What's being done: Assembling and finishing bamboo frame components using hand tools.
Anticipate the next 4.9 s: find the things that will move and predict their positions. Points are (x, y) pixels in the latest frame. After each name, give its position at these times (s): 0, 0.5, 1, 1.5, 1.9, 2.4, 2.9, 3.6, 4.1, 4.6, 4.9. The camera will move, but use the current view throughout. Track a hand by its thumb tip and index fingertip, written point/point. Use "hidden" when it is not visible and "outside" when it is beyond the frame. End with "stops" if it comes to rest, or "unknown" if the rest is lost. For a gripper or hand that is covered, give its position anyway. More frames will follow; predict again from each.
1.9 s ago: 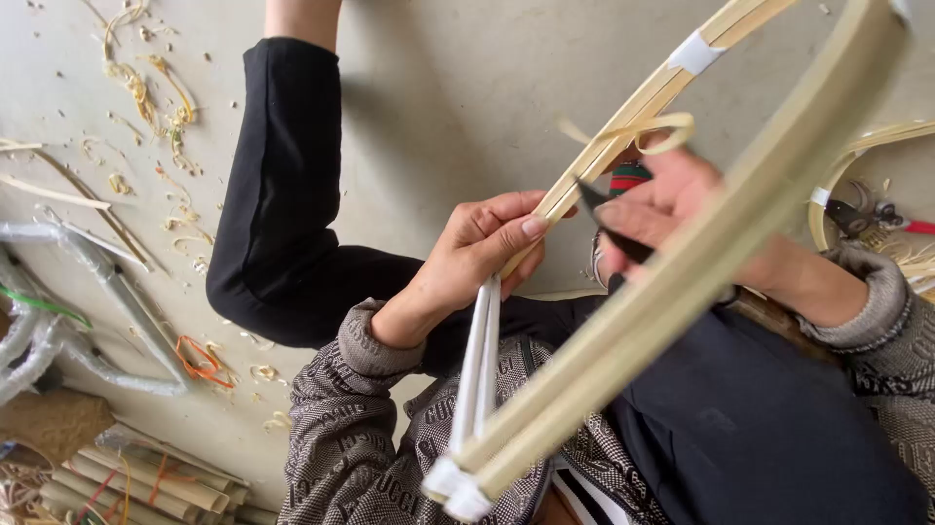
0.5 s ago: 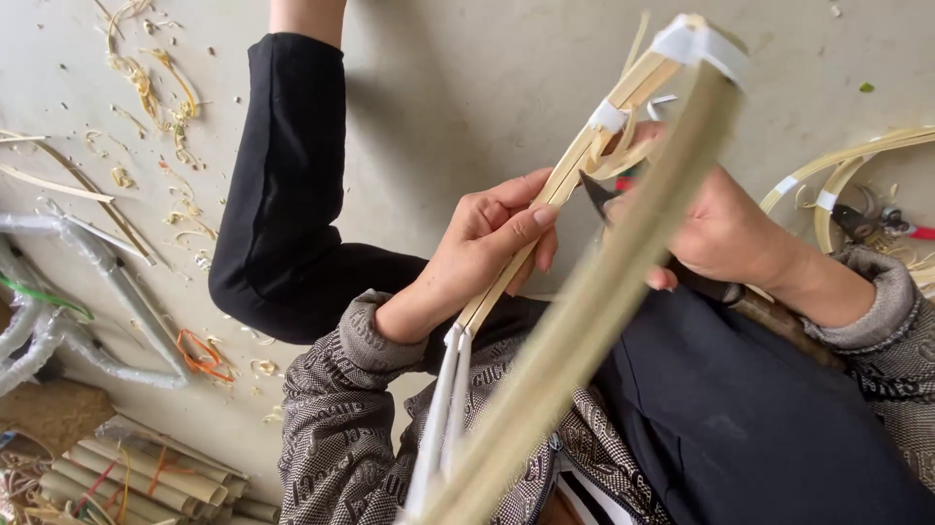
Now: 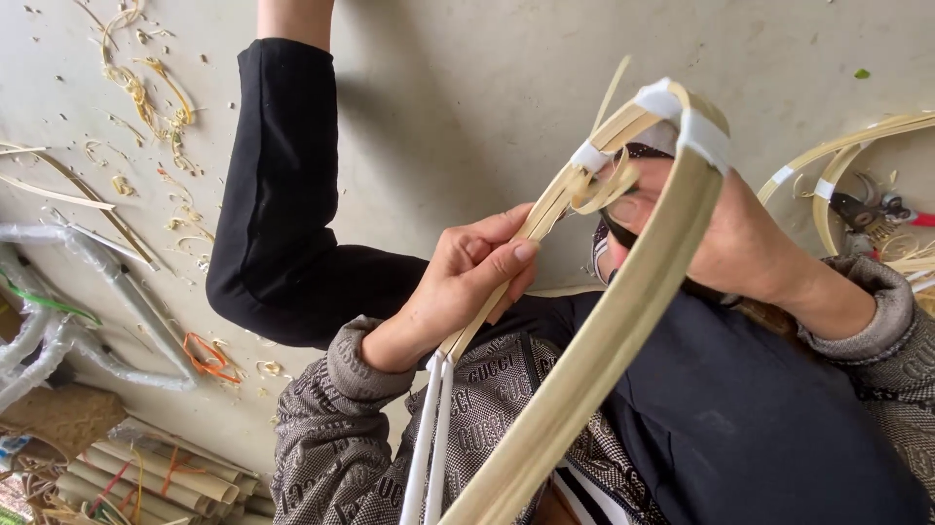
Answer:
U-shaped bamboo frame with white crossbars: (606, 299) (642, 296) (593, 298) (573, 260) (490, 222) (516, 166) (551, 221) (597, 244) (528, 200) (585, 281) (589, 295)
knife with wooden handle: (709, 293) (685, 272) (614, 227) (641, 218) (663, 210) (688, 201) (695, 230) (642, 177) (696, 253) (698, 271) (700, 292)
left hand: (529, 243)/(561, 201) (546, 223)/(575, 179) (534, 249)/(564, 209) (529, 221)/(564, 180) (522, 171)/(569, 154) (535, 197)/(552, 178) (525, 210)/(548, 181) (516, 185)/(547, 149) (515, 143)/(546, 137) (544, 172)/(578, 159) (543, 198)/(576, 175)
right hand: (617, 222)/(589, 182) (618, 208)/(595, 140) (611, 246)/(602, 197) (602, 224)/(596, 144) (599, 123)/(581, 71) (636, 121)/(591, 78) (628, 145)/(579, 128) (614, 148)/(566, 133) (604, 177)/(578, 126) (597, 189)/(592, 154) (584, 225)/(575, 171)

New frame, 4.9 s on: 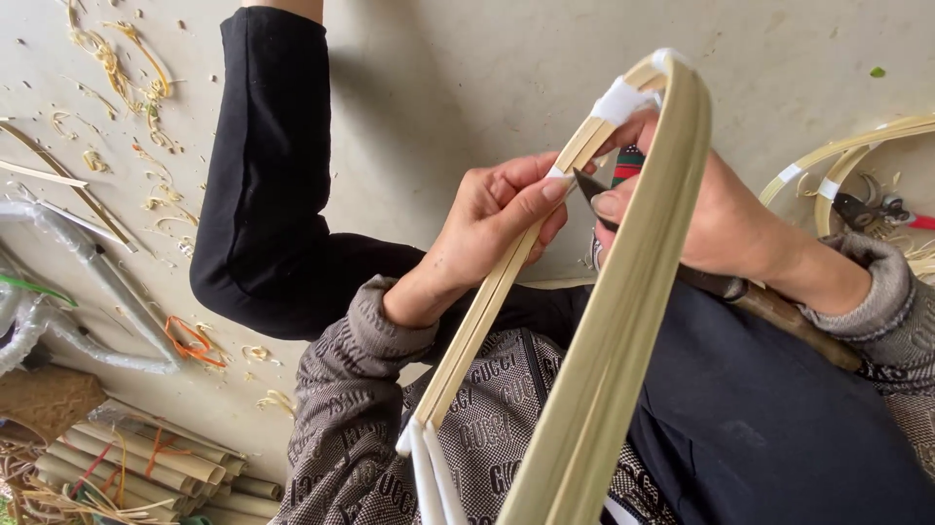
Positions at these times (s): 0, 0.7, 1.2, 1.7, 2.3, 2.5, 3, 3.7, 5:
U-shaped bamboo frame with white crossbars: (599, 284) (605, 295) (566, 305) (519, 305) (498, 303) (508, 296) (547, 311) (519, 330) (480, 178)
knife with wooden handle: (719, 284) (721, 285) (723, 286) (730, 281) (729, 286) (732, 279) (723, 291) (636, 255) (612, 155)
left hand: (554, 180)/(589, 157) (551, 189)/(582, 167) (535, 213)/(565, 187) (529, 220)/(557, 196) (529, 221)/(558, 197) (531, 216)/(558, 193) (534, 221)/(565, 197) (530, 235)/(552, 203) (549, 152)/(565, 123)
right hand: (598, 210)/(589, 153) (597, 210)/(573, 152) (600, 214)/(571, 176) (600, 198)/(578, 213) (597, 201)/(585, 220) (593, 197)/(567, 202) (601, 205)/(576, 193) (598, 213)/(577, 211) (587, 168)/(570, 113)

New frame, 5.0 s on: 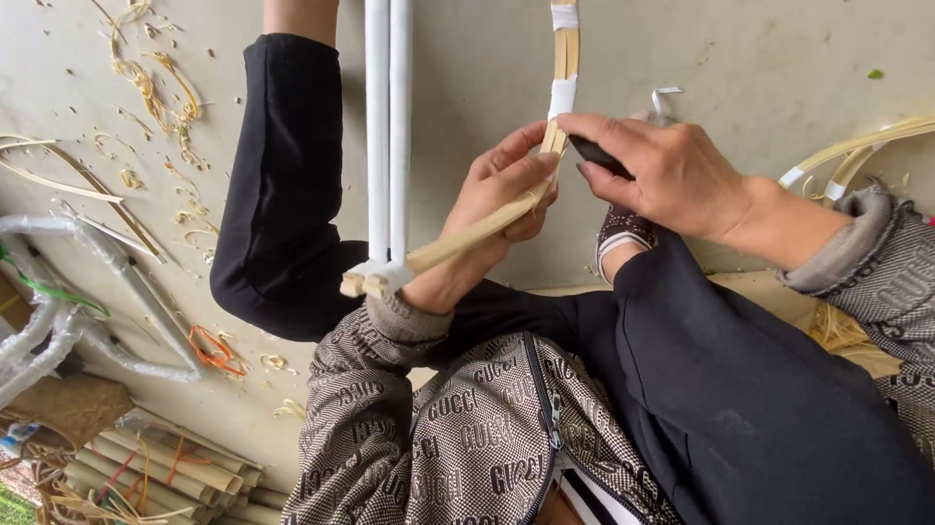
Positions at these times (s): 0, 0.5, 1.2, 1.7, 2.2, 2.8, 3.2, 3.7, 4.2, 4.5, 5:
U-shaped bamboo frame with white crossbars: (482, 182) (483, 168) (557, 223) (563, 235) (591, 234) (607, 257) (607, 249) (599, 250) (588, 248) (575, 244) (607, 242)
knife with wooden handle: (606, 157) (718, 142) (703, 232) (711, 254) (717, 266) (711, 281) (709, 270) (717, 263) (721, 276) (711, 274) (651, 239)
left hand: (546, 156)/(562, 130) (538, 169)/(559, 147) (541, 157)/(561, 129) (547, 155)/(571, 138) (549, 156)/(579, 139) (540, 200)/(566, 187) (542, 173)/(567, 155) (544, 181)/(569, 171) (545, 189)/(569, 174) (543, 198)/(568, 184) (539, 206)/(564, 196)
right hand: (583, 170)/(564, 118) (656, 66)/outside (627, 135)/(572, 125) (603, 203)/(574, 127) (599, 180)/(573, 120) (597, 204)/(571, 170) (589, 195)/(566, 150) (600, 184)/(572, 149) (600, 195)/(584, 160) (596, 201)/(589, 154) (592, 201)/(569, 172)

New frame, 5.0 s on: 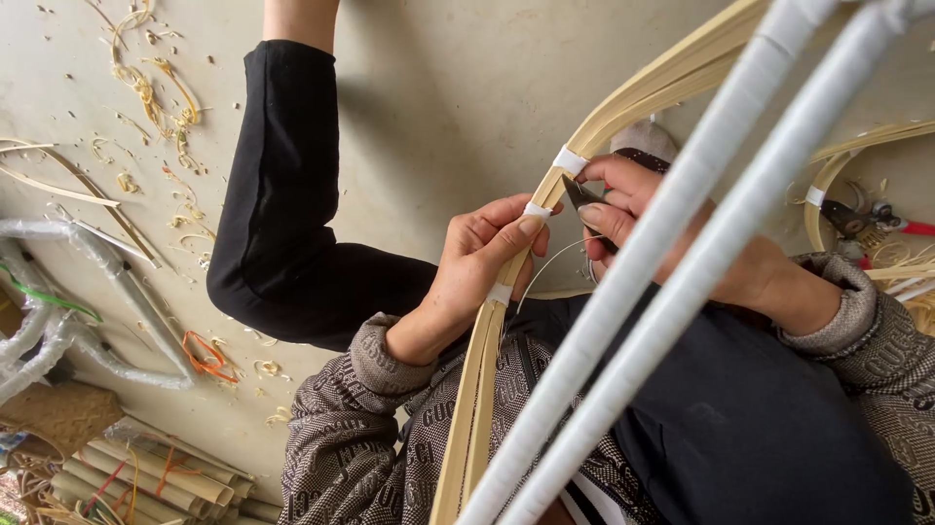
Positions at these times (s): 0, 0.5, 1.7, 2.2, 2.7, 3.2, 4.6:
U-shaped bamboo frame with white crossbars: (599, 255) (557, 248) (402, 71) (574, 54) (702, 33) hidden hidden
knife with wooden handle: (643, 251) (569, 186) hidden (656, 176) stops
U-shaped bamboo frame with white crossbars: (877, 140) (877, 140) (877, 140) (877, 140) (877, 140) (877, 140) (762, 136)
left hand: (533, 220)/(557, 210) (533, 220)/(554, 202) (507, 190)/(532, 186) (476, 142)/(463, 107) (489, 159)/(523, 137) (506, 162)/(521, 137) (557, 183)/(567, 149)
right hand: (584, 216)/(561, 187) (580, 225)/(568, 205) (574, 127)/(584, 78) (530, 213)/(519, 173) (662, 172)/(659, 163) (878, 194)/(911, 191) (711, 218)/(712, 202)

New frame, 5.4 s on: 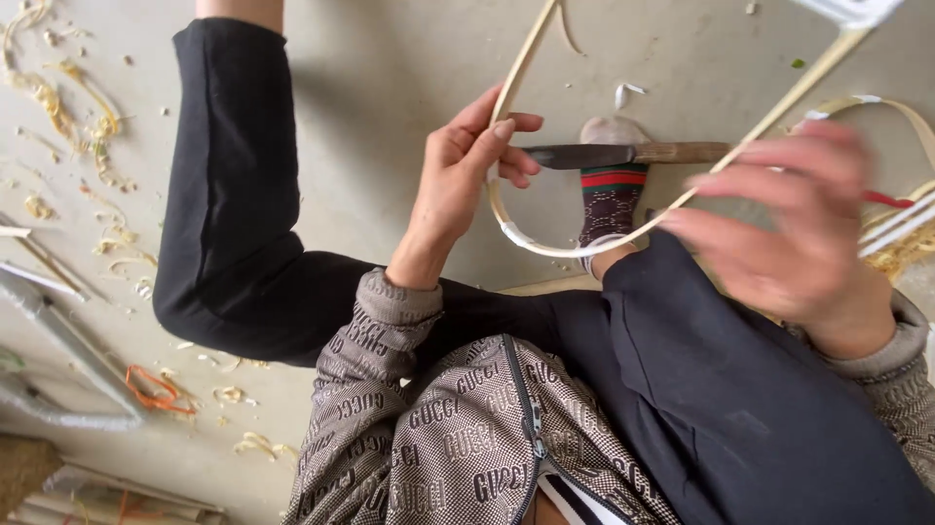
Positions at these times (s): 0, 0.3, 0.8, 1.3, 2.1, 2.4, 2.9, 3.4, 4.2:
knife with wooden handle: (631, 153) (631, 153) (619, 152) (677, 119) (683, 139) (704, 171) (745, 233) (683, 247) (609, 239)
U-shaped bamboo frame with white crossbars: (643, 131) (478, 129) (530, 87) (499, 68) (557, 110) (590, 138) (601, 170) (659, 189) (668, 218)
left hand: (504, 122)/(507, 78) (513, 144)/(541, 105) (430, 111)/(420, 61) (480, 183)/(443, 115) (504, 188)/(517, 147) (518, 192)/(536, 164) (505, 142)/(530, 109) (548, 145)/(584, 113) (545, 123)/(577, 112)
right hand: (679, 221)/(672, 218) (689, 128)/(694, 106) (577, 155)/(579, 135) (667, 83)/(645, 80) (631, 61)/(621, 61) (725, 16)/(726, 8) (686, 112)/(660, 48) (615, 163)/(599, 139) (580, 201)/(562, 136)

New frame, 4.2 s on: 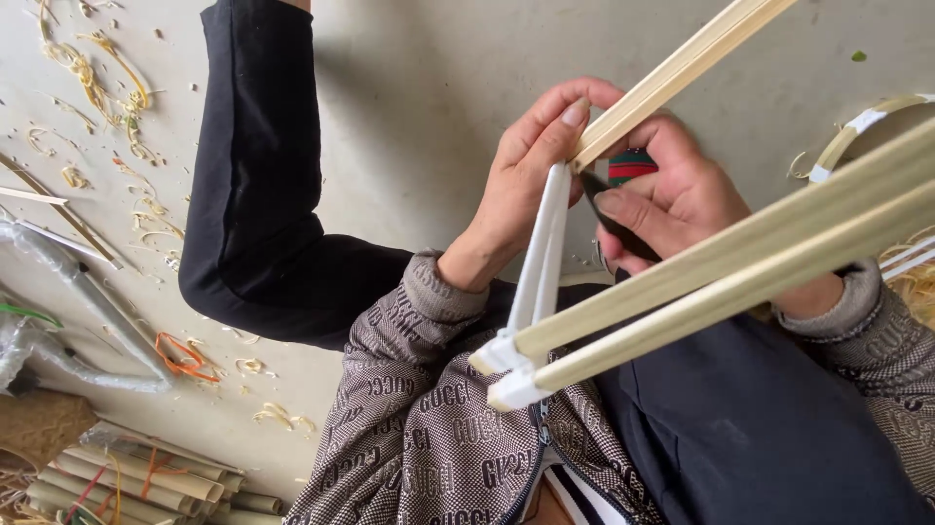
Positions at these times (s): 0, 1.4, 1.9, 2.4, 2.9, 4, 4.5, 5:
knife with wooden handle: (636, 236) (711, 252) (723, 227) (715, 263) (685, 239) (631, 214) (688, 243) (641, 162)
U-shaped bamboo frame with white crossbars: (701, 219) (751, 258) (712, 264) (732, 271) (613, 275) (582, 298) (533, 281) (486, 190)
left hand: (576, 109)/(612, 99) (590, 95)/(623, 100) (511, 190)/(538, 191) (534, 163)/(559, 167) (464, 241)/(488, 241) (529, 251)/(560, 236) (562, 202)/(592, 173) (568, 169)/(585, 147)
right hand: (608, 196)/(594, 124) (636, 186)/(610, 90) (674, 167)/(647, 138) (632, 190)/(614, 160) (657, 184)/(628, 150) (629, 218)/(620, 190) (637, 181)/(616, 145) (604, 179)/(623, 125)

